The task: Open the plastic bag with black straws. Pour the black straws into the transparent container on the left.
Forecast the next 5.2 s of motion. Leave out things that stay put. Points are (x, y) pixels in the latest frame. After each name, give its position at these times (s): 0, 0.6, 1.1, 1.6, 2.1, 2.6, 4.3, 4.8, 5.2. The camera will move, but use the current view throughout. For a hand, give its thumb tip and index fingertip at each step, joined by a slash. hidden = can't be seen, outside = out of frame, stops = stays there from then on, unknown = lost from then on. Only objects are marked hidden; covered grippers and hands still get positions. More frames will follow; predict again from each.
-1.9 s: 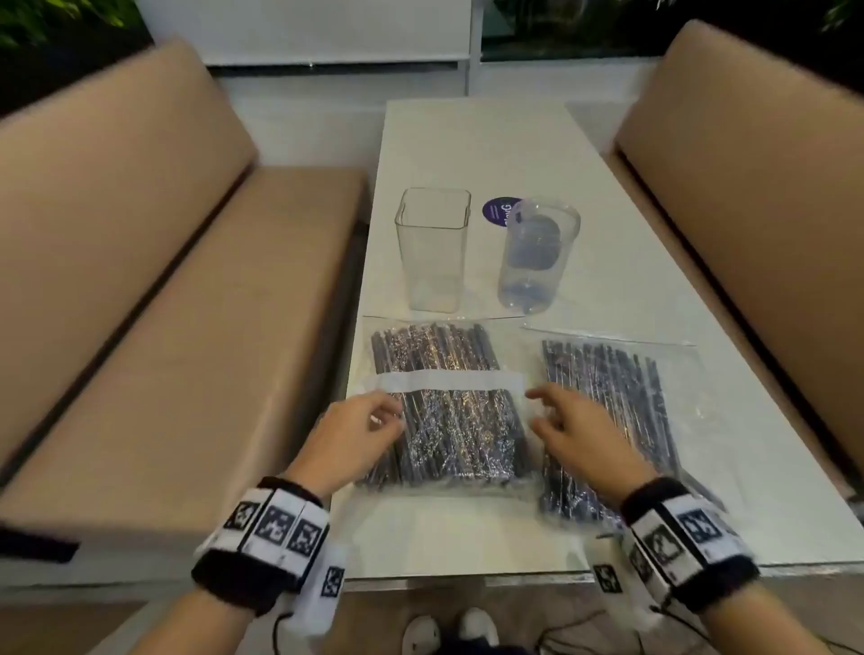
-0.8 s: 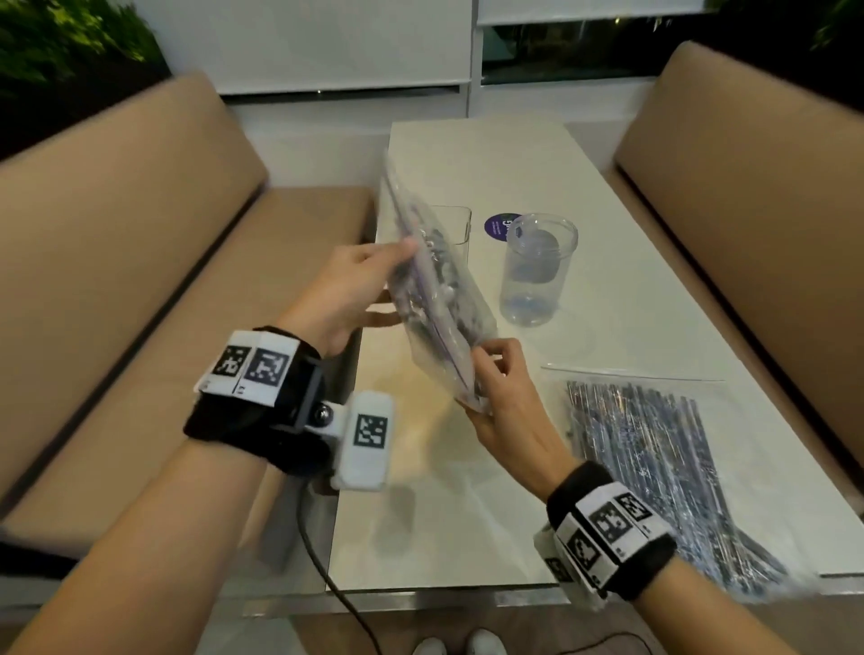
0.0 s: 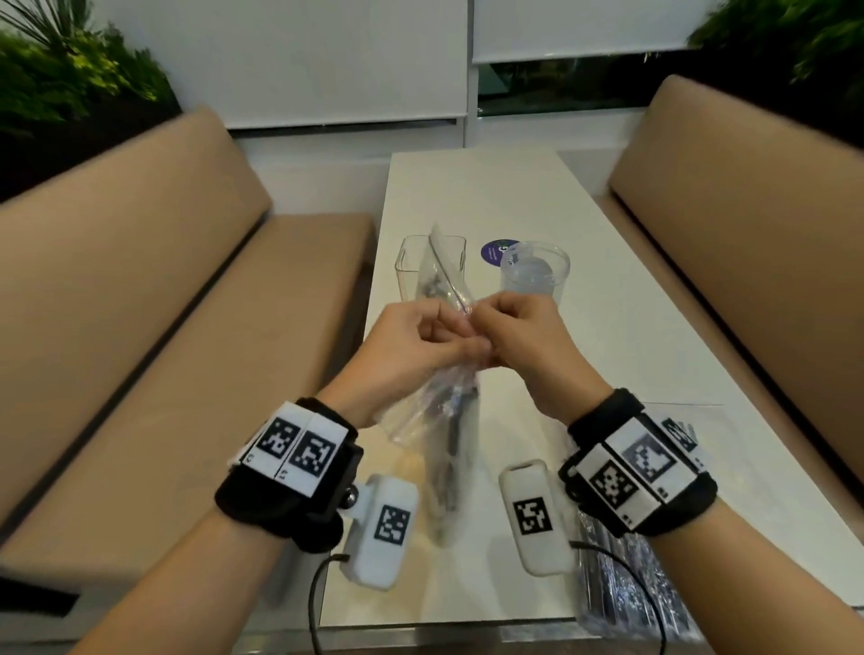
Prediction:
clear zip bag with white label: (445, 392) (466, 372) (458, 394) (468, 369) (467, 378) (461, 424) (499, 371) (520, 244) (453, 173)
bundle of wrapped black straws: (452, 412) (466, 392) (454, 394) (442, 376) (447, 371) (457, 431) (498, 354) (522, 243) (458, 176)
left hand: (489, 345)/(474, 339) (449, 311)/(456, 323) (443, 302)/(430, 313) (361, 312)/(404, 258) (358, 383)/(419, 303) (426, 424)/(403, 331) (471, 282)/(424, 239) (515, 277)/(518, 179) unknown
right hand: (471, 316)/(464, 325) (448, 307)/(472, 328) (490, 307)/(505, 323) (596, 295)/(602, 268) (599, 360)/(561, 351) (558, 392)/(528, 369) (501, 337)/(565, 278) (481, 229)/(516, 262) unknown

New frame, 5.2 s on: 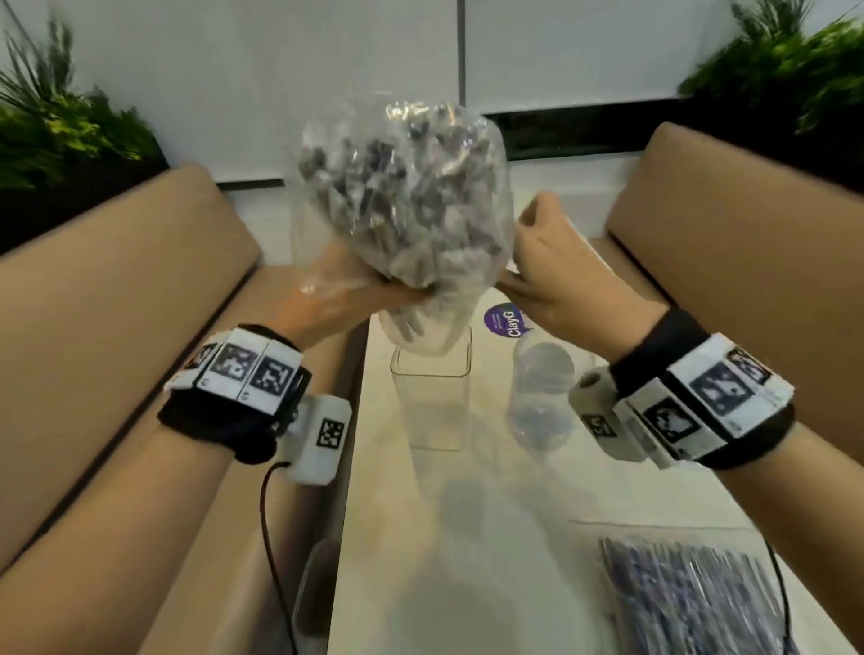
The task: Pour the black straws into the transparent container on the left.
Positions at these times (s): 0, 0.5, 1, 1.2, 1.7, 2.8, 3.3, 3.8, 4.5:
clear zip bag with white label: (467, 302) (394, 208) (396, 224) (406, 226) (411, 226) (416, 230) (417, 216) (412, 221) (409, 233)
bundle of wrapped black straws: (469, 304) (401, 219) (404, 233) (416, 241) (426, 298) (430, 324) (431, 349) stops

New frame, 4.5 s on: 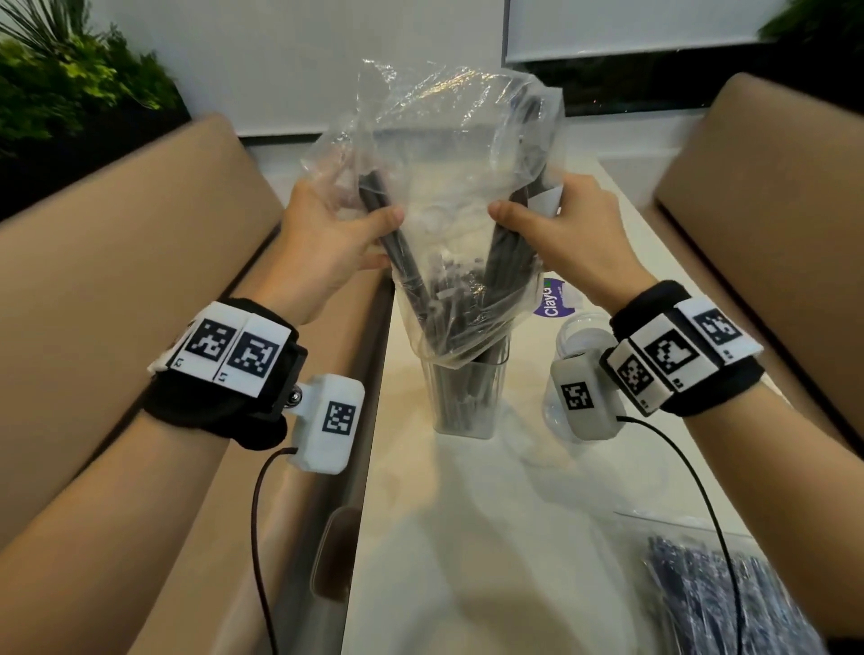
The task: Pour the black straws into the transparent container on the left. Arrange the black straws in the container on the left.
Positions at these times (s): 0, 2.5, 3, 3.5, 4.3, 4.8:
clear zip bag with white label: (452, 196) (501, 528) (524, 545) stops
left hand: (407, 208)/(394, 177) (407, 448)/(400, 434) (406, 497)/(403, 499) unknown
right hand: (497, 195)/(502, 197) (601, 470)/(590, 457) (593, 502)/(600, 468) unknown

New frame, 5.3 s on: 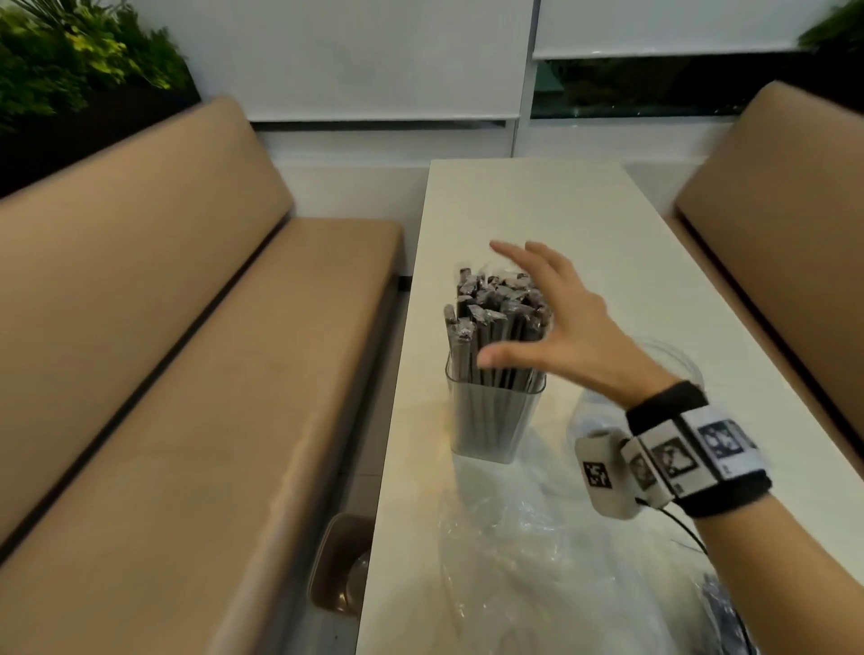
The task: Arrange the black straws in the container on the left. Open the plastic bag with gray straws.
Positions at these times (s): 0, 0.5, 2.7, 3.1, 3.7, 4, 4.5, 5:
clear zip bag with white label: (547, 574) (547, 574) (547, 574) (547, 574) (542, 571) outside stops
plain clear zip bag: (715, 605) (715, 605) (715, 605) (715, 605) outside (674, 539) (649, 494) (668, 520)
bundle of wrapped gray straws: (722, 614) (722, 614) (722, 614) (722, 614) outside (665, 571) (632, 523) (661, 551)

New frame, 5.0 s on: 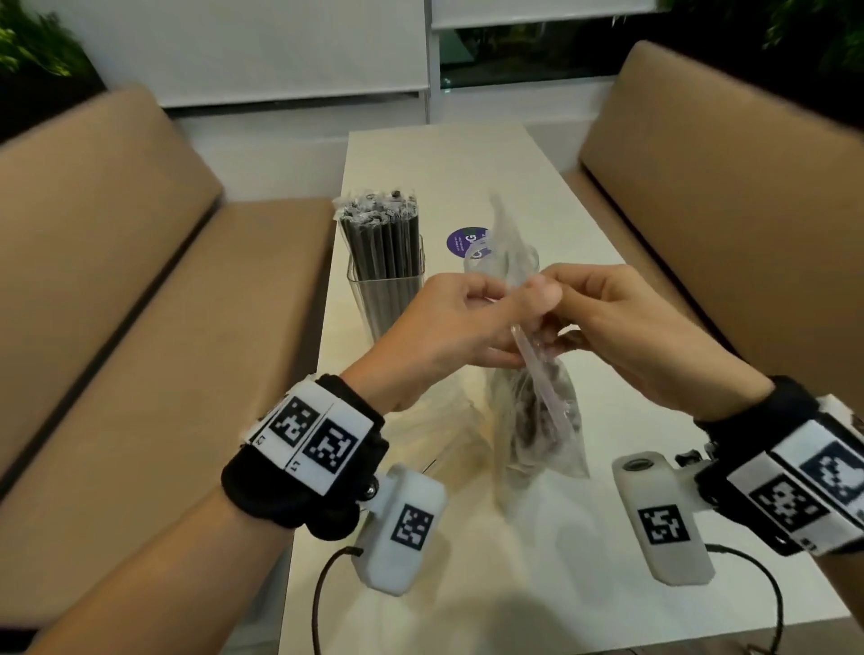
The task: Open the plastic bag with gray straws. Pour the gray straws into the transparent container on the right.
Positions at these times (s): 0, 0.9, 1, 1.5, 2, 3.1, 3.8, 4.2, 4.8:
plain clear zip bag: (533, 371) (504, 396) (507, 396) (506, 394) (513, 390) (571, 414) (575, 434) (570, 396) (603, 205)
bundle of wrapped gray straws: (533, 398) (496, 431) (499, 437) (500, 436) (505, 404) (590, 426) (584, 405) (567, 381) (591, 204)
left hand: (545, 303)/(530, 312) (533, 362)/(519, 363) (533, 368)/(518, 367) (508, 319)/(492, 338) (421, 327)/(461, 281) (521, 452)/(480, 328) (547, 428)/(531, 402) (530, 347)/(516, 355) (565, 253)/(544, 186)
right hand: (525, 283)/(517, 321) (533, 355)/(523, 364) (536, 362)/(527, 374) (525, 334)/(529, 350) (611, 320)/(629, 335) (653, 411)/(613, 406) (626, 405)/(595, 402) (546, 434)/(590, 297) (550, 264)/(567, 275)

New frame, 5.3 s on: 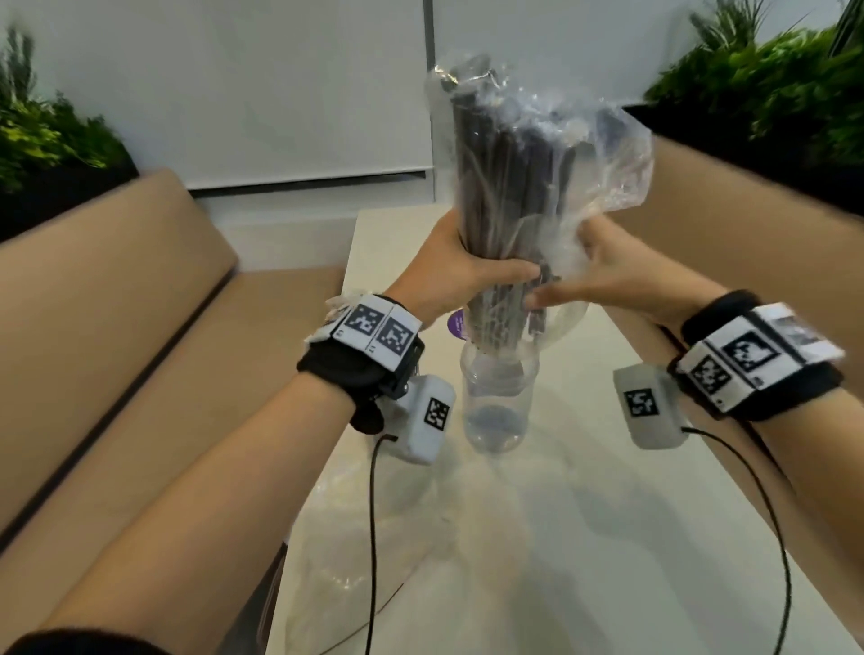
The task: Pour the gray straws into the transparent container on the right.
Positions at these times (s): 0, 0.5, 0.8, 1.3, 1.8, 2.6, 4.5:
plain clear zip bag: (527, 196) (518, 225) (516, 225) (517, 222) (524, 212) (551, 216) (661, 395)
bundle of wrapped gray straws: (506, 209) (501, 242) (501, 247) (495, 281) (500, 344) (501, 362) (504, 340)
left hand: (530, 274)/(518, 224) (544, 267)/(502, 239) (528, 274)/(499, 235) (520, 264)/(489, 225) (500, 255)/(501, 236) (512, 264)/(501, 247) (539, 420)/(557, 425)
right hand: (523, 302)/(534, 229) (510, 299)/(516, 250) (508, 291)/(515, 247) (501, 282)/(511, 247) (506, 261)/(512, 250) (525, 279)/(517, 264) (726, 412)/(691, 454)

